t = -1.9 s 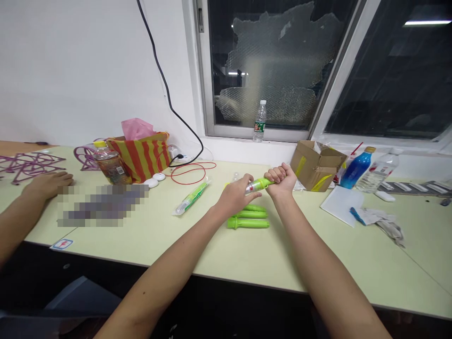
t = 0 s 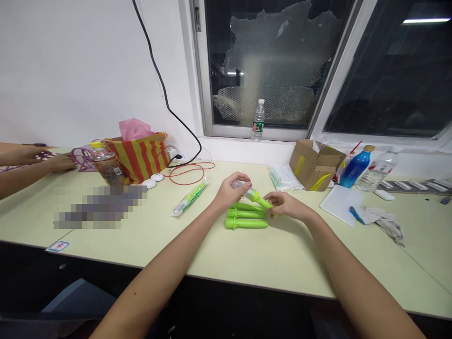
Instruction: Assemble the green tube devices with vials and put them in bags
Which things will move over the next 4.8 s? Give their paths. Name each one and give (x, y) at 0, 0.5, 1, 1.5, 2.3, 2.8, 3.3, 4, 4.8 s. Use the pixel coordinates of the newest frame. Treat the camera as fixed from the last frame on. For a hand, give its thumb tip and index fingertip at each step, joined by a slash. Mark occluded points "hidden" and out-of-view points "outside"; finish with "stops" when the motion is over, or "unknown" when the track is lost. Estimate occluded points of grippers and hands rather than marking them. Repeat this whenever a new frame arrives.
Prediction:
green tube handle: (262, 202) (264, 196) (264, 197) (266, 196) (273, 191) (275, 188) (275, 188) (274, 189) (272, 192)
clear plastic cap: (240, 186) (243, 182) (245, 181) (239, 175) (229, 168) (235, 173) stops
small clear vial with red spot: hidden hidden hidden (254, 183) (266, 174) (268, 173) (268, 173) (266, 173) (246, 169)
left hand: (251, 184)/(249, 182) (252, 183)/(245, 183) (255, 190)/(249, 174) (249, 179)/(242, 170) (231, 168)/(230, 161) (231, 177)/(239, 171) (231, 178)/(241, 170) (234, 165)/(236, 157) (248, 162)/(246, 161)
right hand: (269, 212)/(264, 205) (262, 199)/(263, 203) (260, 200)/(265, 198) (260, 199)/(267, 203) (267, 190)/(273, 197) (269, 189)/(274, 196) (269, 189)/(274, 197) (268, 191)/(274, 198) (266, 193)/(273, 200)

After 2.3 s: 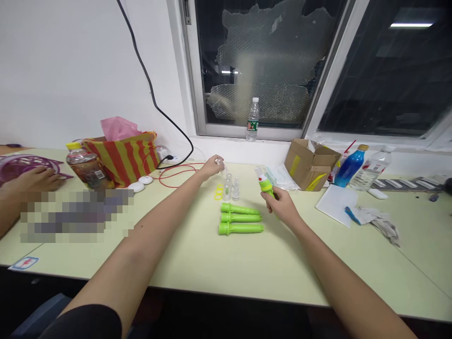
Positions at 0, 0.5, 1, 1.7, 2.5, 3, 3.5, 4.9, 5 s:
green tube handle: (269, 193) (271, 190) (271, 191) (270, 192) (268, 194) (270, 192) (270, 192) (262, 210) (262, 212)
clear plastic cap: (222, 169) (228, 175) stops
small clear vial with red spot: (261, 175) (263, 174) (263, 174) (261, 174) (241, 171) (237, 173) (237, 176) hidden hidden
left hand: (225, 169)/(224, 162) (225, 179)/(234, 172) (225, 180)/(235, 171) (228, 166)/(230, 158) (242, 163)/(240, 162) (235, 169)/(239, 167) (234, 176)/(238, 174) (250, 196)/(257, 191) (250, 198)/(257, 191)
right hand: (262, 193)/(269, 200) (264, 191)/(270, 198) (264, 192)/(270, 199) (263, 193)/(270, 201) (262, 196)/(269, 202) (264, 195)/(272, 202) (264, 195)/(272, 201) (253, 198)/(254, 207) (253, 198)/(254, 207)

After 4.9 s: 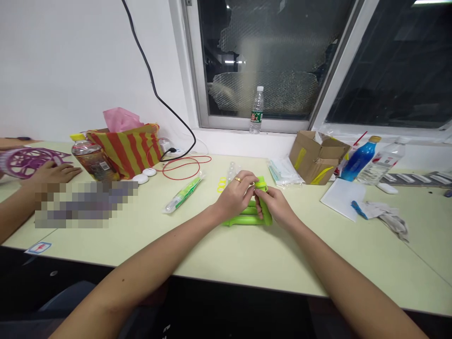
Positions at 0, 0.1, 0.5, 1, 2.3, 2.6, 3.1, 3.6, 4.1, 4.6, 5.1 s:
green tube handle: (264, 202) (264, 204) (265, 202) (262, 205) (258, 208) (257, 211) (258, 208) (258, 209) (256, 208) (258, 207) (275, 203)
left hand: (252, 188)/(260, 183) (252, 190)/(259, 184) (254, 194)/(262, 181) (253, 192)/(256, 186) (248, 190)/(252, 191) (250, 195)/(255, 194) (249, 189)/(253, 191) (249, 190)/(250, 193) (243, 183)/(247, 187) (238, 186)/(247, 185) (227, 165)/(226, 168)
right hand: (256, 190)/(257, 199) (255, 190)/(257, 199) (259, 186)/(257, 197) (256, 190)/(255, 201) (251, 207)/(253, 201) (252, 210)/(255, 203) (249, 199)/(254, 199) (249, 203)/(252, 197) (245, 202)/(251, 200) (245, 201)/(252, 200) (267, 208)/(264, 206)

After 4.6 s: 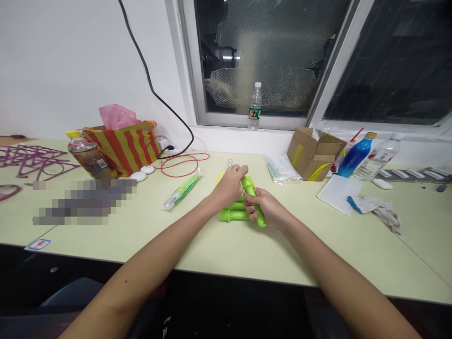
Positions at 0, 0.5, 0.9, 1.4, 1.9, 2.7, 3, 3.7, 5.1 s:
green tube handle: (255, 202) (272, 198) (277, 193) (273, 196) (273, 195) (273, 196) (272, 192) (241, 230) (238, 224)
small yellow ring: hidden (221, 158) (222, 161) (220, 170) (221, 172) stops
green tube device with clear cap: (182, 191) (182, 191) (182, 191) hidden hidden hidden hidden (191, 181) (188, 175)
clear plastic bag: (182, 192) (182, 192) (182, 192) hidden hidden hidden hidden (191, 181) (187, 177)
left hand: (236, 182)/(244, 181) (225, 161)/(223, 164) (222, 162)/(218, 159) (215, 169)/(218, 168) (219, 173)/(222, 171) (218, 171)/(222, 169) (206, 165)/(206, 162) (194, 181)/(194, 176) (192, 177)/(195, 167)
right hand: (242, 196)/(249, 195) (264, 203)/(261, 201) (265, 189)/(268, 189) (259, 194)/(266, 195) (259, 194)/(266, 195) (260, 192)/(266, 194) (264, 187)/(263, 188) (244, 240)/(238, 229) (236, 225)/(238, 218)

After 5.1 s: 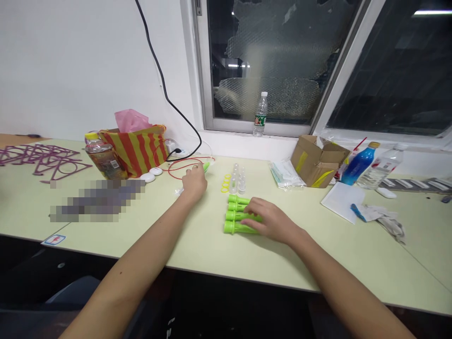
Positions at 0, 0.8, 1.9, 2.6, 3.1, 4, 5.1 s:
green tube device with clear cap: (196, 177) (263, 182) (270, 177) (270, 177) (272, 176) (266, 175) (216, 155)
clear plastic bag: (196, 179) (264, 182) (271, 179) (272, 179) (272, 178) (272, 176) (296, 154)
left hand: (199, 179)/(202, 170) (260, 191)/(266, 177) (234, 174)/(234, 177) (242, 185)/(241, 173) (230, 178)/(235, 176) (239, 180)/(240, 176) (194, 155)/(194, 157)
right hand: (243, 227)/(245, 221) (271, 184)/(268, 174) (279, 181)/(282, 171) (279, 181)/(281, 174) (282, 180)/(284, 176) (290, 175)/(289, 171) (317, 172)/(321, 174)

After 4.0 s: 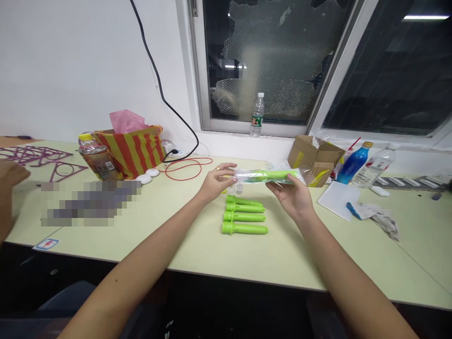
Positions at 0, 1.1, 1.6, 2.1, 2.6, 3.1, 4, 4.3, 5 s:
green tube device with clear cap: (263, 175) (214, 156) (221, 159) (229, 161) (252, 179) (259, 201) (255, 194) (255, 195) (257, 200)
clear plastic bag: (269, 176) (293, 154) (292, 169) (289, 172) stops
left hand: (237, 180)/(238, 177) (191, 156)/(192, 158) (199, 161)/(198, 160) (205, 160)/(204, 160) (227, 167)/(225, 170) (255, 160)/(260, 156) (257, 158)/(254, 162) (254, 159)/(252, 162) (255, 156)/(253, 163)
right hand: (287, 175)/(285, 171) (313, 172)/(317, 174) (298, 169)/(304, 169) (310, 171)/(313, 164) (264, 187)/(265, 188) (255, 198)/(254, 209) (249, 191)/(256, 204) (249, 194)/(253, 203) (258, 190)/(246, 206)

